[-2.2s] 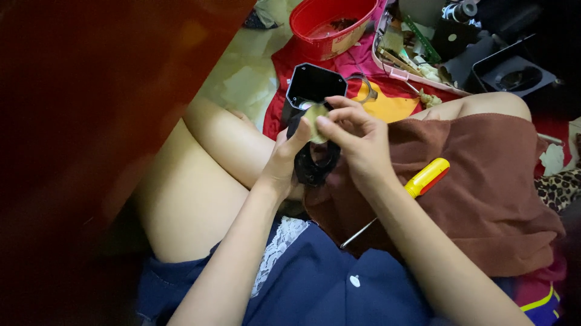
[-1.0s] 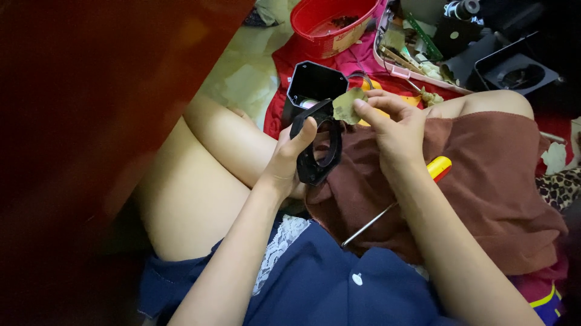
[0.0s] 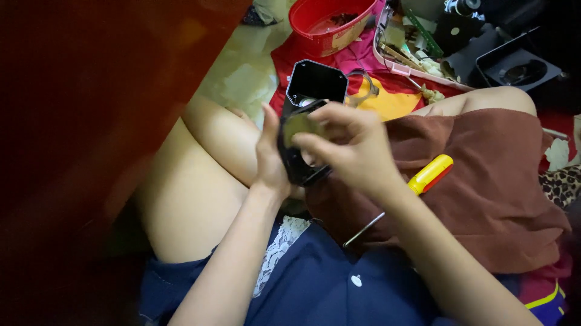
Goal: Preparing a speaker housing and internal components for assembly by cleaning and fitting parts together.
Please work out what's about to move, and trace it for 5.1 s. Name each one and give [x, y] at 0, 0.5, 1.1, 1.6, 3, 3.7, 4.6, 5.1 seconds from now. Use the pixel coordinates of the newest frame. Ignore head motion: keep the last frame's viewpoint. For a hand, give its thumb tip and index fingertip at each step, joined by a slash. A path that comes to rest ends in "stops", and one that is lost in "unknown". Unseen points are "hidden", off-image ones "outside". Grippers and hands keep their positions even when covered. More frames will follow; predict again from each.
black octagonal speaker frame: [307, 143] [307, 149] [307, 146] [309, 146] [305, 143] [309, 137] [320, 140] [323, 142]
small yellowish sandpaper piece: [300, 130] [294, 150] [297, 168] [297, 165] [297, 168] [307, 132] [308, 167] [311, 166]
left hand: [258, 107]/[303, 121] [255, 88]/[316, 100] [272, 101]/[321, 107] [267, 90]/[313, 98] [255, 96]/[324, 93] [267, 103]/[317, 92] [283, 102]/[329, 93] [295, 106]/[332, 94]
right hand: [295, 140]/[306, 124] [296, 137]/[310, 148] [297, 155]/[314, 166] [298, 152]/[312, 164] [295, 152]/[312, 162] [313, 149]/[319, 140] [314, 165]/[321, 171] [313, 161]/[320, 167]

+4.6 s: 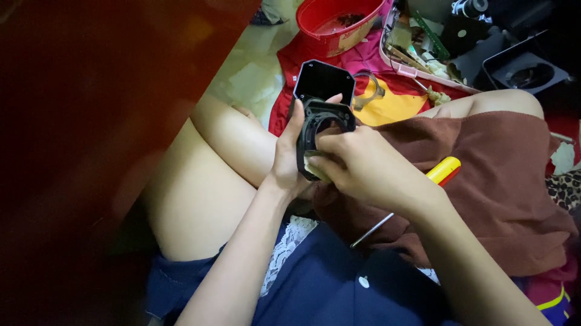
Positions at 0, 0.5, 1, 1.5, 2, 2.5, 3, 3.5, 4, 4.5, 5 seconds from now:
black octagonal speaker frame: [325, 139] [328, 141] [324, 138] [303, 127] [308, 113] [321, 117] [326, 121] [321, 118] [317, 116] [331, 127] [342, 139]
small yellowish sandpaper piece: [314, 166] [317, 165] [317, 156] [333, 129] [345, 114] [353, 121] [361, 115] [359, 117] [355, 129] [368, 112] [366, 123]
left hand: [289, 101]/[336, 92] [301, 105]/[338, 93] [290, 103]/[316, 87] [244, 106]/[297, 94] [285, 110]/[297, 91] [282, 93]/[300, 119] [291, 99]/[302, 130] [266, 98]/[297, 129] [259, 98]/[296, 127] [288, 96]/[310, 134] [307, 101]/[322, 143]
right hand: [320, 164]/[326, 170] [319, 160]/[326, 166] [323, 159]/[328, 162] [336, 131]/[346, 119] [352, 100]/[357, 102] [355, 104]/[364, 99] [364, 100]/[374, 98] [354, 108]/[366, 107] [346, 120]/[358, 114] [367, 103]/[380, 102] [362, 119]/[371, 107]

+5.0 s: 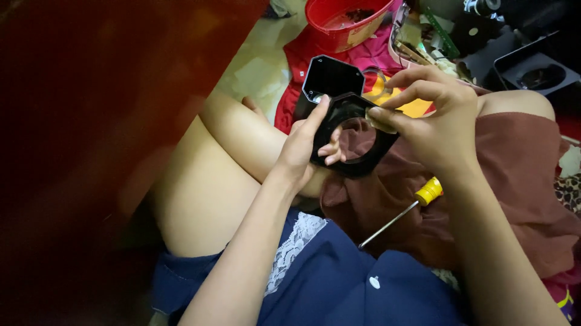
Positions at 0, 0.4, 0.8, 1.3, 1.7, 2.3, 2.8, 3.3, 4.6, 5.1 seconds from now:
black octagonal speaker frame: [354, 136] [352, 141] [354, 142] [355, 141] [355, 141] [416, 122] [507, 92] [473, 79] [491, 94] [504, 93]
small yellowish sandpaper piece: [379, 120] [360, 118] [360, 120] [364, 122] [362, 121] [448, 107] [480, 92] [506, 79] [538, 84] [552, 87]
left hand: [320, 97]/[333, 140] [327, 102]/[342, 139] [328, 103]/[345, 138] [324, 101]/[342, 136] [328, 101]/[340, 139] [383, 99]/[385, 130] [479, 90]/[460, 75] [391, 41]/[386, 37] [432, 47]/[414, 50] [441, 51]/[423, 65]
right hand: [376, 116]/[386, 104] [357, 113]/[373, 111] [355, 116]/[373, 108] [367, 119]/[357, 105] [364, 119]/[356, 108] [446, 93]/[437, 65] outside/[576, 48] [520, 52]/[520, 37] [547, 55]/[529, 64] [565, 58]/[545, 67]

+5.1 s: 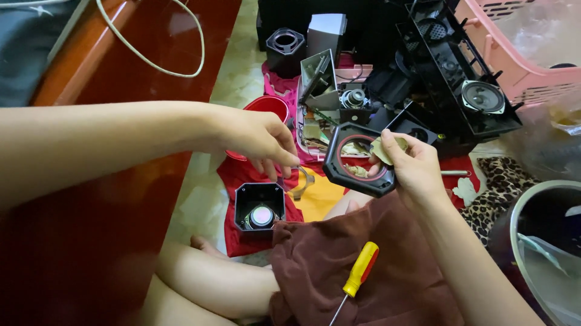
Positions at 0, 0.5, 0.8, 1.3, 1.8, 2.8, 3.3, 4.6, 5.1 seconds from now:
black octagonal speaker frame: [360, 159] [359, 167] [355, 166] [336, 193] [282, 217] [280, 249] stops
small yellowish sandpaper piece: [386, 149] [385, 156] [382, 155] [357, 180] [295, 201] [279, 222] [284, 221] [281, 215] [279, 216]
left hand: [291, 161]/[290, 165] [303, 157]/[297, 158] [351, 161]/[324, 163] [341, 129]/[340, 168] [246, 214]/[271, 213] [248, 215]/[271, 235] [252, 218]/[271, 241] [255, 216]/[273, 237] [253, 216]/[273, 236]
right hand: [382, 131]/[376, 136] [384, 136]/[376, 145] [383, 135]/[373, 147] [343, 173]/[353, 191] [288, 195]/[288, 191] [271, 214]/[280, 231] [269, 227]/[278, 233] [265, 220]/[279, 234] [263, 221]/[280, 235]

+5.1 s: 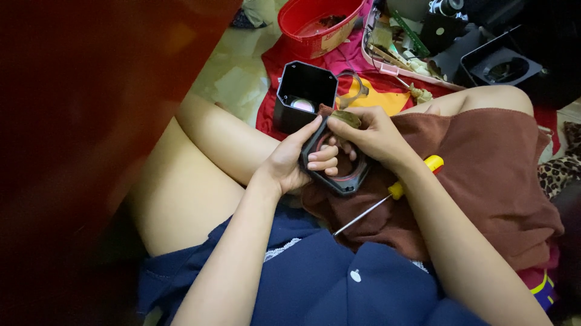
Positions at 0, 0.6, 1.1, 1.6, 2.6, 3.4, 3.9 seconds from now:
black octagonal speaker frame: [336, 157] [337, 153] [334, 149] [332, 140] [344, 138] stops
small yellowish sandpaper piece: [346, 120] [347, 115] [342, 112] [329, 118] [335, 113] [347, 99] [328, 113]
left hand: [317, 114]/[332, 140] [321, 111]/[333, 141] [308, 108]/[330, 134] [297, 104]/[325, 123] [316, 102]/[337, 125] [308, 102]/[325, 138] [307, 98]/[330, 121]
right hand: [327, 121]/[340, 140] [330, 119]/[343, 138] [325, 118]/[331, 105] [344, 122]/[319, 94] [336, 107]/[326, 94] [346, 95]/[341, 81] [320, 115]/[332, 115]

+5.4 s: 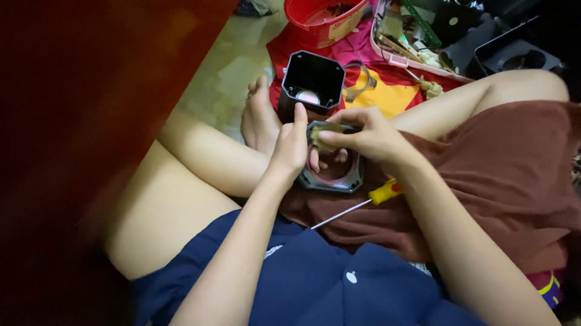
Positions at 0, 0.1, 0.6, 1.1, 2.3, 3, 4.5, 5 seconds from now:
black octagonal speaker frame: [331, 158] [332, 157] [324, 158] [328, 150] [332, 149] stops
small yellowish sandpaper piece: [326, 136] [324, 135] [319, 140] [322, 126] [328, 132] [329, 122] [337, 132] [336, 132]
left hand: [300, 101]/[321, 158] [301, 101]/[323, 155] [290, 112]/[309, 133] [288, 105]/[318, 133] [305, 106]/[318, 141] [304, 106]/[308, 129] [303, 140]/[313, 139] [302, 140]/[313, 140]
right hand: [320, 139]/[323, 130] [323, 140]/[324, 131] [317, 138]/[317, 131] [318, 118]/[318, 121] [327, 130]/[322, 116] [331, 121]/[323, 112] [338, 122]/[325, 110] [336, 123]/[322, 113]

